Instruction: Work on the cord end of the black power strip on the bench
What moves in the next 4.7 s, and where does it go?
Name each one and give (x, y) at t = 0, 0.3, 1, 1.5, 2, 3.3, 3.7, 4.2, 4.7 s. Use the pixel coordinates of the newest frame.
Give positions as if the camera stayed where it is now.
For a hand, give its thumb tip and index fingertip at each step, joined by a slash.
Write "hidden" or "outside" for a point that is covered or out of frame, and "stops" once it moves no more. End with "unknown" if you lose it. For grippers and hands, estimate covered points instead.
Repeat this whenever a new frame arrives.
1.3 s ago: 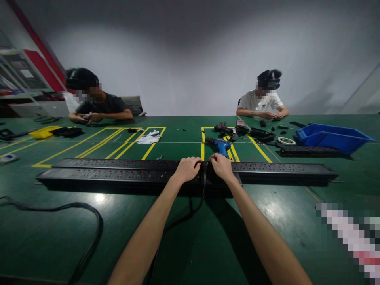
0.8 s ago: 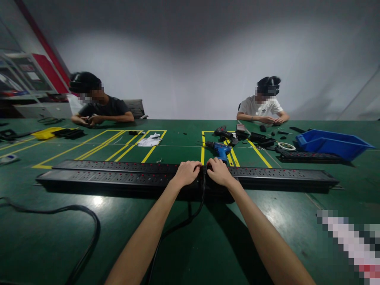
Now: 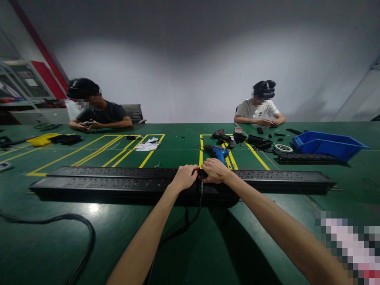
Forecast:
right hand: (201, 180)/(204, 171) (199, 177)/(202, 171) (201, 175)/(204, 171) (202, 171)/(203, 172) (205, 177)/(204, 171) (201, 174)/(205, 172) stops

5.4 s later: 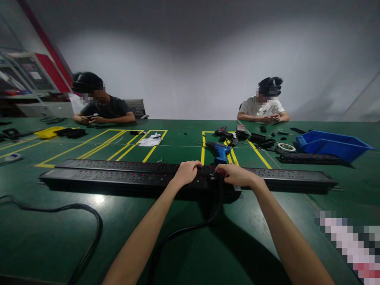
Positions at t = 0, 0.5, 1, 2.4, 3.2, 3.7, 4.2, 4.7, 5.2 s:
black power cord plug: (218, 175) (225, 183) (225, 183) (225, 183) (219, 180) (201, 165) (200, 164) (201, 165) (202, 168)
left hand: (196, 167)/(202, 166) (201, 167)/(202, 163) (203, 165)/(198, 167) (202, 166)/(205, 163) (215, 181)/(226, 181) (206, 166)/(210, 158) (203, 166)/(206, 156) (204, 167)/(207, 161) (205, 171)/(208, 163)
right hand: (227, 179)/(216, 174) (243, 160)/(244, 164) (247, 160)/(251, 168) (238, 163)/(243, 170) stops

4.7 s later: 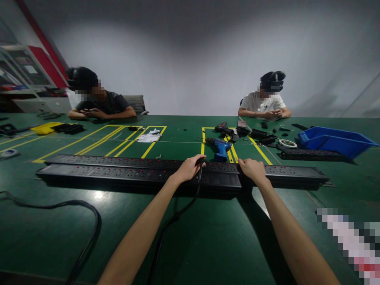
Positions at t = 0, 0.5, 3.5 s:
black power cord plug: (201, 162) (202, 165) (195, 156)
left hand: (204, 164)/(207, 157) (205, 167)/(208, 160) (197, 163)/(196, 147)
right hand: (239, 159)/(243, 167) (239, 159)/(243, 166) (194, 158)/(194, 154)

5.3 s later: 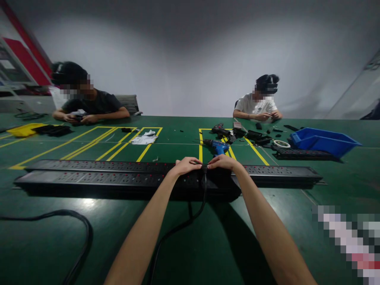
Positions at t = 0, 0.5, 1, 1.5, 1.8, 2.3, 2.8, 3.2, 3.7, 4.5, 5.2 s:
right hand: (208, 167)/(209, 166) (212, 160)/(214, 167) (213, 162)/(214, 168) (213, 162)/(215, 168) (212, 162)/(215, 168) (212, 162)/(215, 169) (212, 162)/(215, 169) (212, 162)/(215, 169) (212, 162)/(215, 168) (206, 174)/(205, 166) (205, 170)/(206, 167)

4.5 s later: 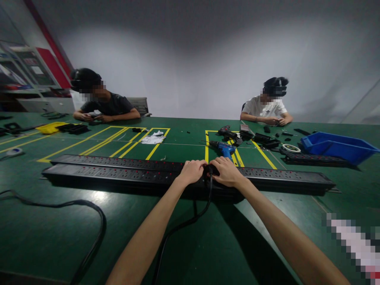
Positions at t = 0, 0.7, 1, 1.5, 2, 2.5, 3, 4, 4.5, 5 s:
black power cord plug: (210, 169) (209, 168) (209, 167) (211, 168) (209, 169) (210, 169) (209, 169) (210, 167) (211, 166) (216, 164)
right hand: (211, 174)/(211, 166) (210, 170)/(212, 167) (208, 168)/(211, 167) (215, 167)/(208, 166) (208, 169)/(208, 166) (207, 171)/(211, 166) (206, 169)/(212, 167) (206, 168)/(213, 167) (206, 165)/(212, 166) (210, 161)/(216, 166)

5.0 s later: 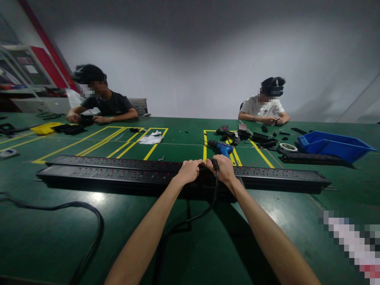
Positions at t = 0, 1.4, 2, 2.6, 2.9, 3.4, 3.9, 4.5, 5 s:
black power cord plug: (214, 164) (232, 179) (234, 181) stops
left hand: (197, 167)/(205, 164) (198, 166)/(206, 165) (199, 165)/(206, 164) (205, 165)/(202, 165) (206, 164)/(201, 165) (201, 162)/(194, 163) (198, 162)/(191, 162) stops
right hand: (208, 161)/(214, 166) (243, 184)/(227, 176) (238, 166)/(234, 163) (249, 163)/(250, 168) (249, 163)/(250, 169) (245, 163)/(245, 168) (242, 163)/(242, 168) stops

